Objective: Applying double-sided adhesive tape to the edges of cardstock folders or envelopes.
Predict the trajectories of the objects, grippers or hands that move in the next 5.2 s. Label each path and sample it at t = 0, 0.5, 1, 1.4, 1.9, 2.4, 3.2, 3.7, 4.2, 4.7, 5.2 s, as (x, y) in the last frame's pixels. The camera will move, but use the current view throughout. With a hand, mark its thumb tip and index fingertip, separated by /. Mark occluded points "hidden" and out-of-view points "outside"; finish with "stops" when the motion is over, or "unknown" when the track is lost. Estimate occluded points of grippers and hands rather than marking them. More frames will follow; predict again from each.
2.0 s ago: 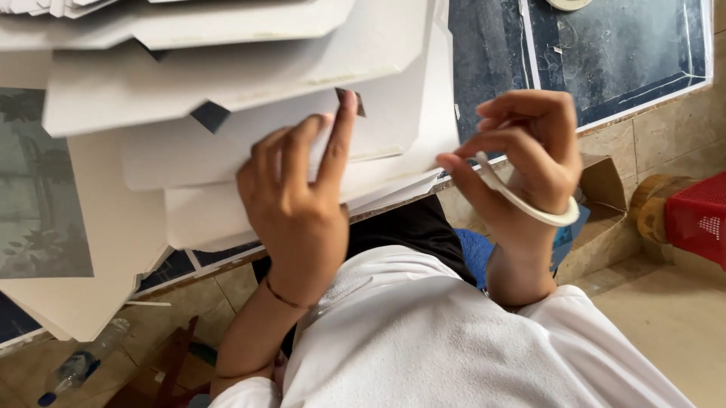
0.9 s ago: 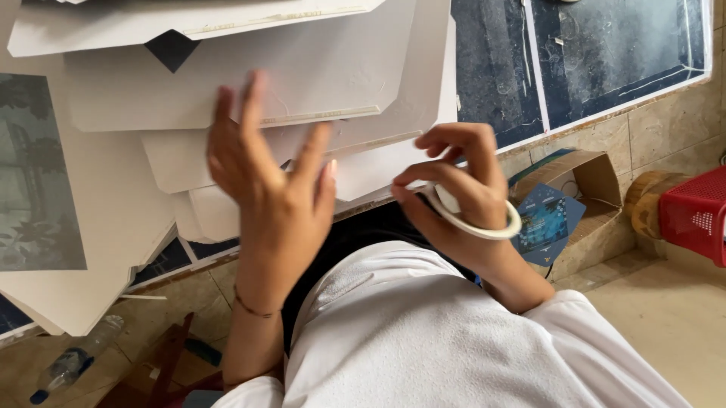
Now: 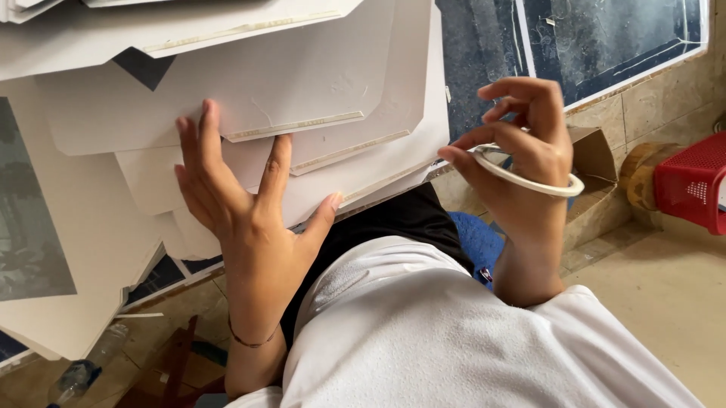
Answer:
thin white tape roll: (526, 171) (532, 192) (490, 157) (487, 175) (473, 224) (432, 230) (527, 176) (519, 176) (502, 170) (494, 169) (456, 230)
small cutter blade piece: (284, 135) (377, 126) (368, 121) (396, 138) (338, 184) (274, 122) (281, 120) (373, 92) (310, 61) (399, 132) (283, 138)
white envelope blank: (221, 96) (221, 96) (158, 43) (157, 33) (157, 33) (157, 33) (157, 33) (157, 33) hidden hidden hidden
white envelope blank: (261, 164) (261, 164) (218, 114) (219, 103) (220, 92) (232, 89) (222, 92) (222, 100) (194, 48) (187, 34) (187, 34)
white envelope blank: (306, 198) (306, 198) (249, 178) (263, 166) (283, 159) (283, 159) (283, 159) (283, 159) (229, 121) (233, 112) (208, 100)
white envelope blank: hidden hidden hidden hidden hidden (305, 203) (305, 203) (305, 203) (267, 169) (266, 173) (273, 164)
left hand: (337, 198)/(292, 147) (384, 180)/(360, 125) (332, 143)/(363, 116) (379, 151)/(405, 130) (324, 199)/(331, 186) (320, 184)/(265, 131) (327, 198)/(273, 126) (410, 171)/(365, 96) (262, 118)/(307, 65) (376, 152)/(405, 130) (310, 173)/(277, 146)
right hand: (438, 142)/(459, 146) (435, 149)/(461, 151) (415, 129)/(420, 131) (423, 139)/(420, 144) (397, 199)/(395, 187) (344, 209)/(346, 208) (435, 148)/(456, 148) (433, 149)/(459, 149) (406, 134)/(430, 131) (428, 134)/(428, 135) (371, 207)/(371, 196)

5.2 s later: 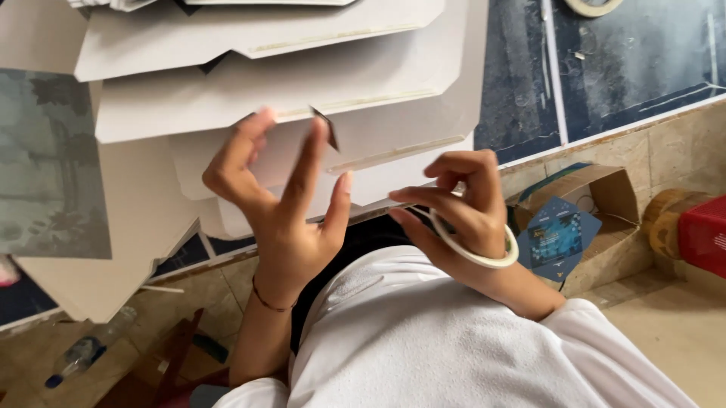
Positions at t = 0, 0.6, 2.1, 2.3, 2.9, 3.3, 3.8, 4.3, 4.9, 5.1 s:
thin white tape roll: (473, 231) (441, 229) (521, 172) (511, 182) (449, 231) (439, 231) (444, 220) (430, 229) (553, 190) (542, 187)
small cutter blade piece: (326, 128) (290, 97) (408, 135) (419, 139) (359, 141) (331, 122) (339, 105) (336, 105) (322, 111) (322, 115)
white envelope blank: (267, 88) (284, 104) (260, 41) (254, 43) stops
white envelope blank: (312, 153) (312, 153) (281, 102) (288, 105) (291, 100) stops
white envelope blank: hidden (324, 192) (294, 155) (305, 159) (315, 154) stops
left hand: (342, 165)/(323, 131) (358, 196)/(286, 100) (362, 150)/(403, 128) (381, 158)/(427, 135) (341, 176)/(356, 133) (356, 189)/(326, 126) (362, 181)/(319, 117) (373, 186)/(313, 119) (355, 194)/(316, 113) (347, 195)/(318, 114)
right hand: (395, 202)/(396, 191) (364, 205)/(364, 192) (453, 134)/(457, 140) (453, 140)/(452, 143) (376, 203)/(376, 197) (367, 202)/(366, 193) (373, 209)/(358, 197) (384, 209)/(372, 199) (468, 156)/(488, 157) (463, 161)/(485, 163)

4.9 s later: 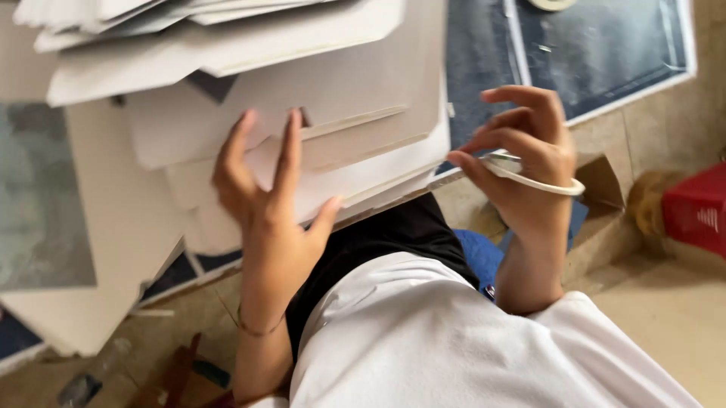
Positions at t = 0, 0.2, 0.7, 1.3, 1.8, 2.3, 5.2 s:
thin white tape roll: (531, 175) (521, 173) (525, 185) (496, 170) (504, 214) (544, 16) outside
small cutter blade piece: (302, 117) (303, 121) (408, 117) (389, 147) (416, 145) outside hidden
stack of ship-print envelope blanks: (170, 16) (170, 16) (170, 16) (170, 16) (170, 16) outside outside
white envelope blank: (272, 108) (272, 108) (272, 108) (228, 59) (224, 54) hidden hidden
white envelope blank: (295, 159) (295, 159) (295, 159) (261, 113) (255, 107) hidden hidden
white envelope blank: (318, 195) (318, 195) (318, 195) (278, 169) (284, 162) hidden hidden
left hand: (342, 196)/(296, 118) (335, 197)/(298, 119) (409, 180)/(397, 114) (360, 170)/(394, 145) (383, 152)/(417, 142) (170, 18)/outside unknown
right hand: (448, 149)/(467, 148) (443, 154)/(464, 155) (451, 153)/(470, 156) (428, 137)/(431, 139) (451, 185)/(459, 182) outside outside

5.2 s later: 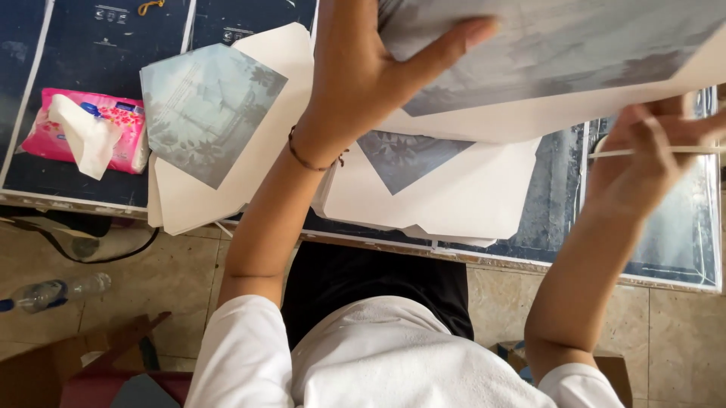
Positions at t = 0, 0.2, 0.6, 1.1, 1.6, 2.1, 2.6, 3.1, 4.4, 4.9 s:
thin white tape roll: (656, 152) (609, 149) (602, 146) (601, 160) (586, 173) (574, 172) (576, 221) (577, 267) (492, 253) (569, 256)
small cutter blade piece: hidden hidden hidden outside (338, 29) hidden hidden hidden (422, 154) (425, 157)
stack of ship-print envelope blanks: (544, 62) (513, 46) (523, 26) (498, 66) (510, 98) (426, 67) (229, 126) (235, 110) (264, 122) (264, 122)
right hand: (633, 103)/outside (579, 111)/(675, 66) (578, 115)/(653, 66) (607, 117)/(627, 95) (570, 139)/(596, 153) (514, 125)/(551, 124) unknown

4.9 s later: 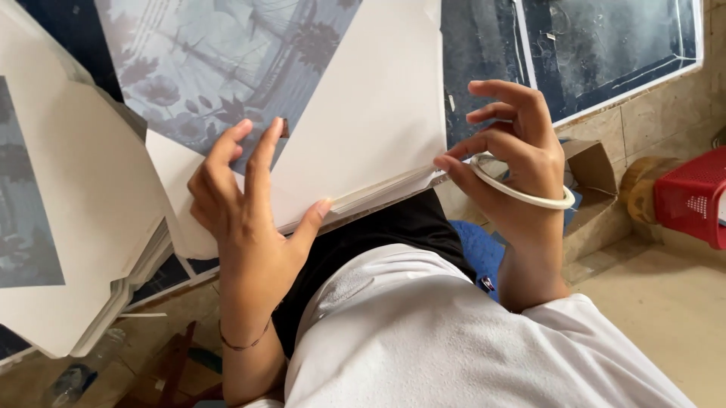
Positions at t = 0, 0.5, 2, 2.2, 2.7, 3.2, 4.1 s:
thin white tape roll: (522, 181) (507, 182) (425, 227) (416, 235) (522, 178) (540, 193) (507, 192)
small cutter blade piece: (282, 128) (333, 90) (291, 125) (287, 128) (293, 128) (422, 107) (386, 136)
ship-print envelope blank: (289, 108) (289, 108) (289, 108) (289, 108) (289, 108) (270, 60) (212, 56)
white envelope blank: hidden hidden (305, 201) (305, 201) (305, 201) (305, 201) (248, 179)
left hand: (331, 206)/(280, 129) (384, 186)/(327, 94) (318, 200)/(286, 127) (326, 202)/(282, 130) (334, 203)/(289, 127) (427, 179)/(406, 105) (353, 160)/(383, 127)
right hand: (434, 155)/(452, 159) (430, 156)/(451, 161) (342, 208)/(350, 208) (339, 204)/(345, 205) (435, 152)/(454, 153) (450, 152)/(469, 157) (438, 154)/(444, 147)

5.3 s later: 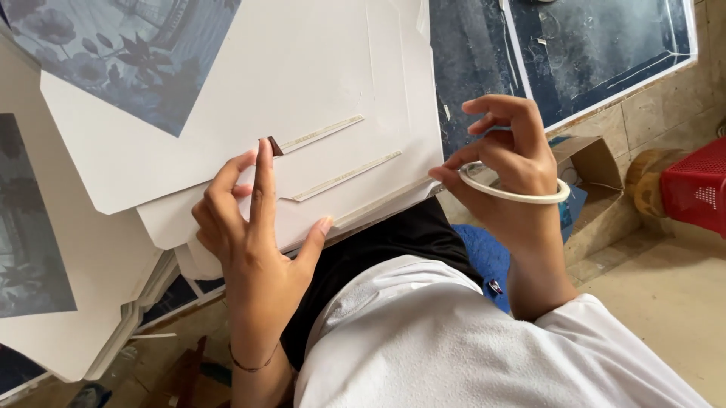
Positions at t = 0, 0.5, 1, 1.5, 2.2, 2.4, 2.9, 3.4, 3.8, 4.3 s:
thin white tape roll: (514, 182) (532, 199) (482, 165) (477, 169) (473, 178) (470, 184) (430, 229) (439, 239) (436, 235) (420, 243)
small cutter blade piece: (272, 146) (431, 130) (369, 150) (364, 146) (380, 152) (382, 151) (295, 143) (307, 144) (300, 150) (312, 149)
ship-print envelope blank: (210, 85) (204, 78) (149, 58) (140, 76) stops
white envelope blank: (289, 181) (264, 193) (216, 145) (198, 139) stops
white envelope blank: (318, 215) (318, 215) (257, 193) (245, 191) (241, 186) (243, 184) (250, 185) stops
left hand: (328, 220)/(265, 147) (423, 187)/(418, 126) (354, 175)/(373, 149) (298, 181)/(353, 137) (370, 169)/(388, 145) (380, 171)/(386, 143) (324, 208)/(293, 146) (335, 215)/(302, 147) (318, 219)/(295, 154) (327, 219)/(305, 151)
right hand: (430, 163)/(452, 166) (446, 164)/(465, 164) (411, 141)/(412, 144) (408, 143)/(407, 147) (409, 147)/(404, 155) (407, 153)/(404, 158) (350, 221)/(347, 219) (368, 218)/(358, 201) (358, 227)/(351, 222) (348, 225)/(343, 217)

